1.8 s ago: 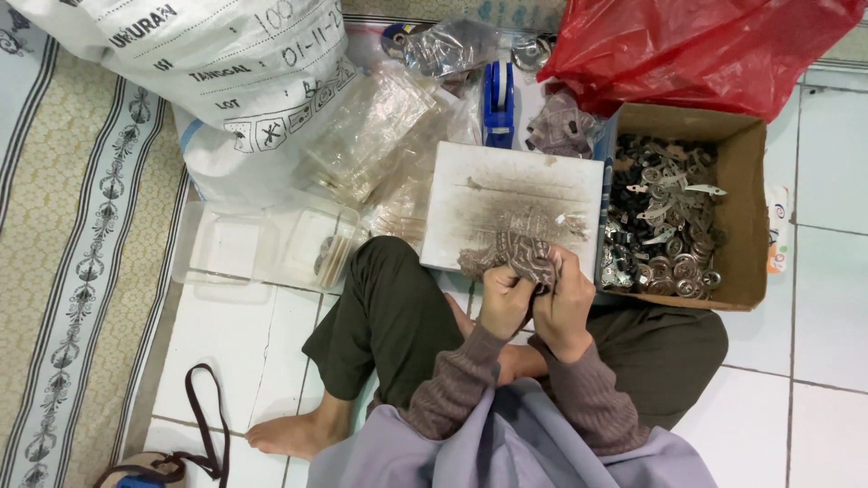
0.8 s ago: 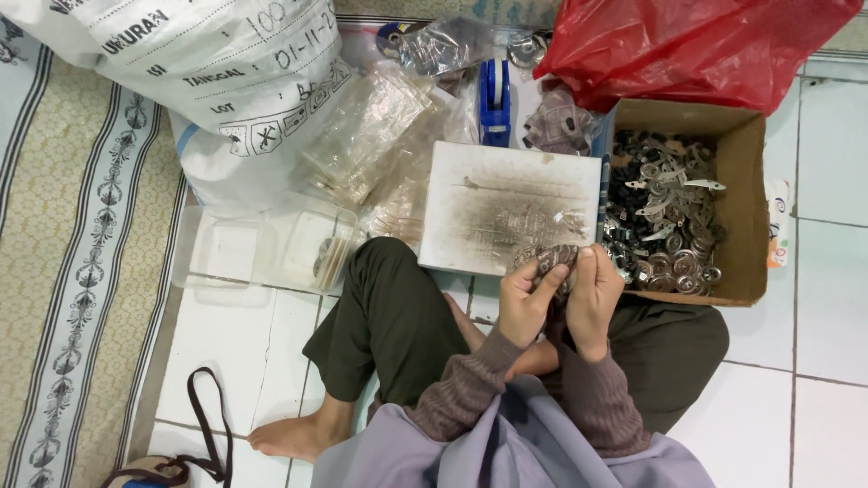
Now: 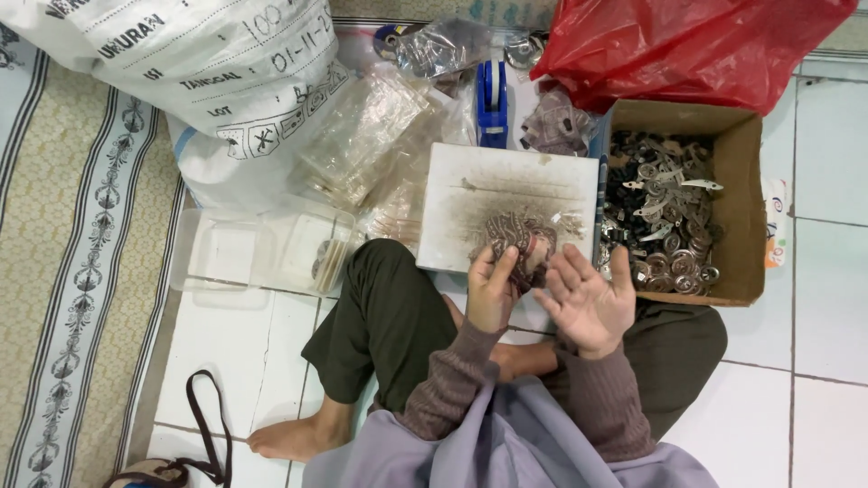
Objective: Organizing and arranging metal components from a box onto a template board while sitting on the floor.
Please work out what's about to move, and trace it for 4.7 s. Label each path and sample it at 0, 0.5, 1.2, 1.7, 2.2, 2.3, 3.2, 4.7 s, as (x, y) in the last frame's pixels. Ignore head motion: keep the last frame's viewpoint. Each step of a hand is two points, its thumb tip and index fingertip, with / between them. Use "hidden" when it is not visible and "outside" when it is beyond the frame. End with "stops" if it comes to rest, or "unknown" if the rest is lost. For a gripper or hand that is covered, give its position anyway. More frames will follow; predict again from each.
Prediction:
brown patterned cloth: (522, 247) (527, 254) (548, 286) (597, 241) (507, 242) (483, 265) (578, 252) (543, 252)
left hand: (512, 245)/(520, 250) (518, 252)/(522, 255) (544, 276)/(548, 280) (416, 252)/(498, 220) (469, 283)/(544, 229) (474, 287)/(545, 235) (440, 271)/(517, 230) (465, 311)/(514, 221)
right hand: (623, 253)/(570, 244) (615, 272)/(556, 289) (578, 255)/(557, 292) (702, 243)/(664, 252) (550, 243)/(544, 222) (558, 239)/(539, 236) (635, 222)/(590, 213) (572, 234)/(548, 261)

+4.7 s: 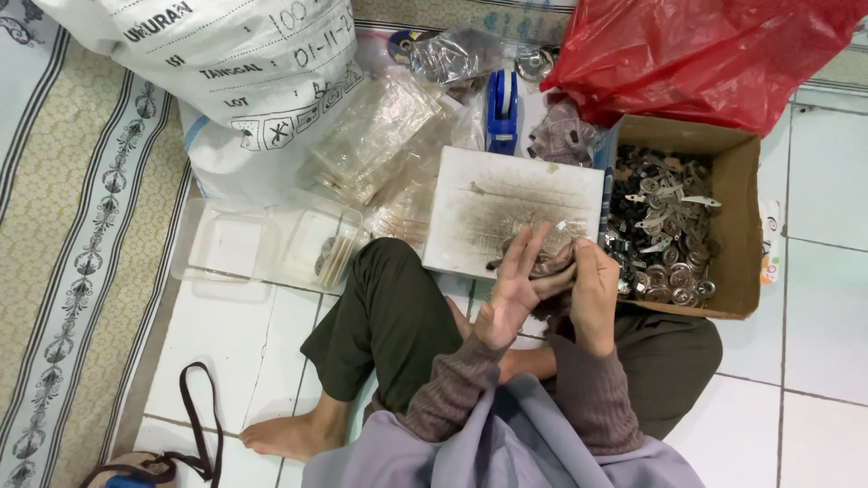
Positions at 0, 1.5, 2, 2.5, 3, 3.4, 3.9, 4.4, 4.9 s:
brown patterned cloth: (551, 258) (558, 163) (561, 124) stops
left hand: (478, 310)/(528, 224) (548, 197)/(546, 173) (554, 185)/(543, 155) (646, 219)/(647, 197) (670, 266)/(664, 245) (663, 263)/(660, 239) (663, 259)/(658, 237) (657, 258)/(658, 236) (639, 256)/(652, 232)
right hand: (582, 240)/(558, 266) (568, 184)/(568, 155) (570, 175)/(586, 150) (663, 207)/(675, 193) (682, 244)/(706, 243) (663, 252)/(692, 236) (666, 264)/(672, 247) (655, 251)/(678, 234) (672, 257)/(684, 239)

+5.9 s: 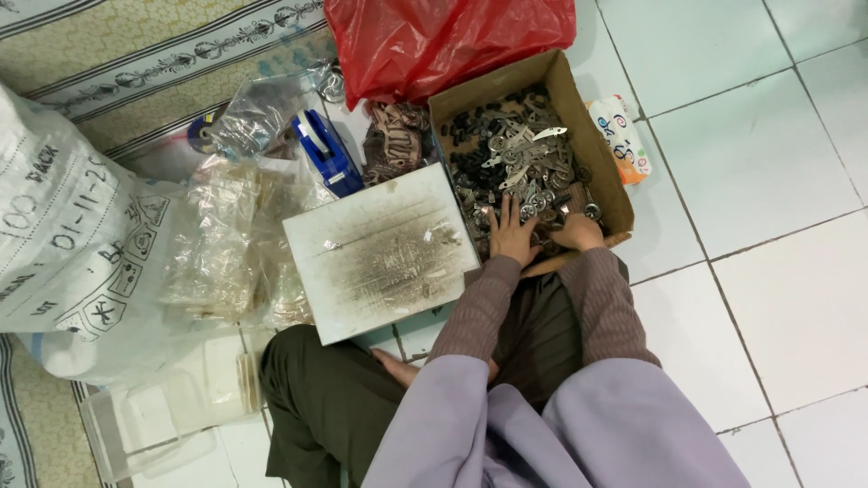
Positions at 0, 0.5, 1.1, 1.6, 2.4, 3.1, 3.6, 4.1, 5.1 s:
round bronze-toned metal disc: hidden hidden hidden (510, 207) (513, 207) (453, 233) (422, 212) stops
left hand: (539, 247)/(534, 218) (526, 227)/(518, 224) (493, 211)/(485, 200) (503, 209)/(497, 202) (511, 211)/(512, 206) (443, 239)/(443, 231) (425, 237)/(416, 214) (424, 238)/(418, 211) (503, 229)/(505, 209)
right hand: (556, 235)/(569, 227) (541, 226)/(553, 213) (515, 213)/(517, 203) (512, 207)/(515, 200) (516, 220)/(514, 205) (461, 237)/(461, 230) (430, 229)/(421, 214) (430, 230)/(420, 213) (519, 241)/(510, 209)

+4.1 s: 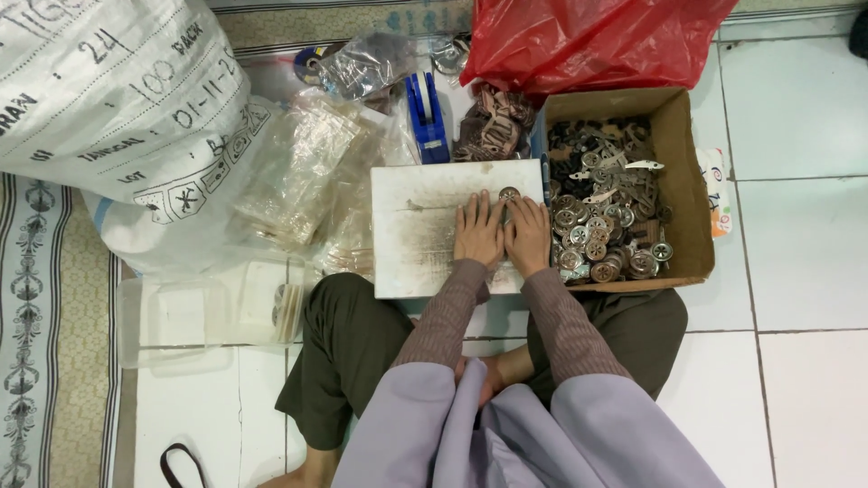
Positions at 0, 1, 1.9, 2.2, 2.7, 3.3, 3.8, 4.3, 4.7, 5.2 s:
round shiny silver disc: hidden hidden (552, 220) (477, 202) (483, 197) stops
left hand: (501, 225)/(504, 197) (571, 242)/(579, 224) (535, 229)/(544, 215) (478, 219)/(479, 196) (486, 218)/(484, 199) (487, 221)/(486, 197) (479, 208)/(472, 190) (574, 228)/(584, 206) (570, 224)/(573, 219) (580, 237)/(593, 216)
right hand: (511, 219)/(507, 200) (588, 257)/(587, 224) (570, 230)/(563, 213) (497, 224)/(504, 197) (492, 227)/(503, 199) (492, 229)/(503, 199) (577, 222)/(575, 209) (583, 236)/(595, 210) (578, 241)/(587, 214) (590, 229)/(593, 219)

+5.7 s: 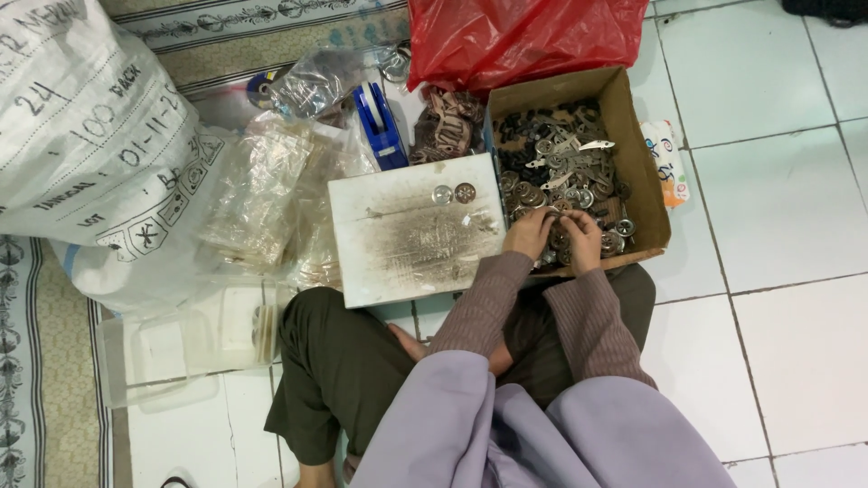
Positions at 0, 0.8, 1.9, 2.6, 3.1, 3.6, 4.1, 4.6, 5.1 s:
round perforated metal disc: (556, 214) (549, 224) (414, 216) (419, 207) (419, 203) stops
left hand: (550, 220)/(548, 209) (550, 233)/(545, 227) (410, 217)/(402, 209) (432, 230)/(427, 205) (440, 231)/(434, 208) (440, 231)/(437, 207) (439, 229)/(435, 205) (438, 228)/(434, 203) (461, 220)/(454, 200)
right hand: (563, 217)/(563, 212) (575, 213)/(575, 211) (436, 232)/(439, 208) (438, 233)/(443, 206) (444, 228)/(454, 206) (441, 230)/(447, 206) (441, 230)/(446, 205) (442, 230)/(447, 205) (518, 221)/(519, 203)

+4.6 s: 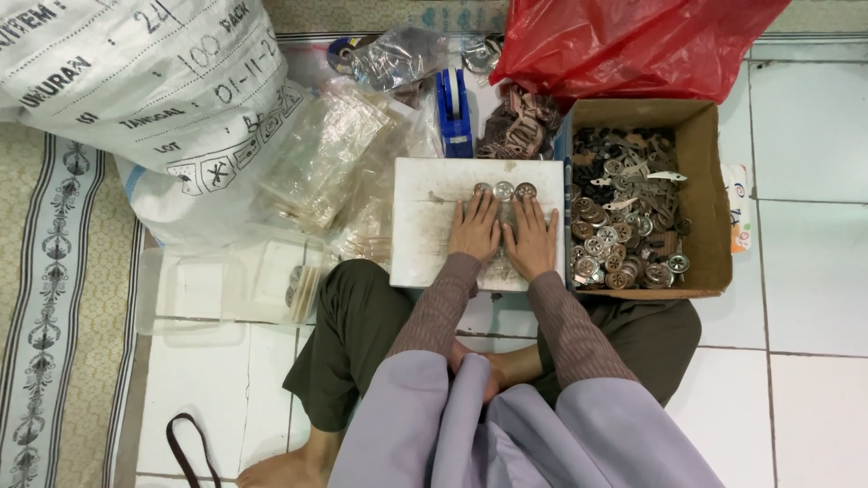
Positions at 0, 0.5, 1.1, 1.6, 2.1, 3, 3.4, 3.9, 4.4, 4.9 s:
round perforated metal disc: hidden hidden hidden (605, 231) (588, 229) (520, 213) stops
left hand: (498, 221)/(499, 195) (526, 217)/(524, 195) (591, 234)/(592, 219) (597, 239)/(596, 232) (586, 230)/(593, 228) (512, 233)/(515, 213) (512, 234)/(518, 212) (510, 218)/(511, 201) (595, 245)/(602, 228) (592, 246)/(598, 229)
right hand: (503, 223)/(513, 199) (587, 227)/(592, 210) (599, 252)/(609, 229) (608, 240)/(612, 232) (598, 234)/(598, 228) (516, 233)/(528, 210) (514, 236)/(528, 210) (565, 226)/(563, 206) (608, 246)/(614, 232) (607, 243)/(611, 229)

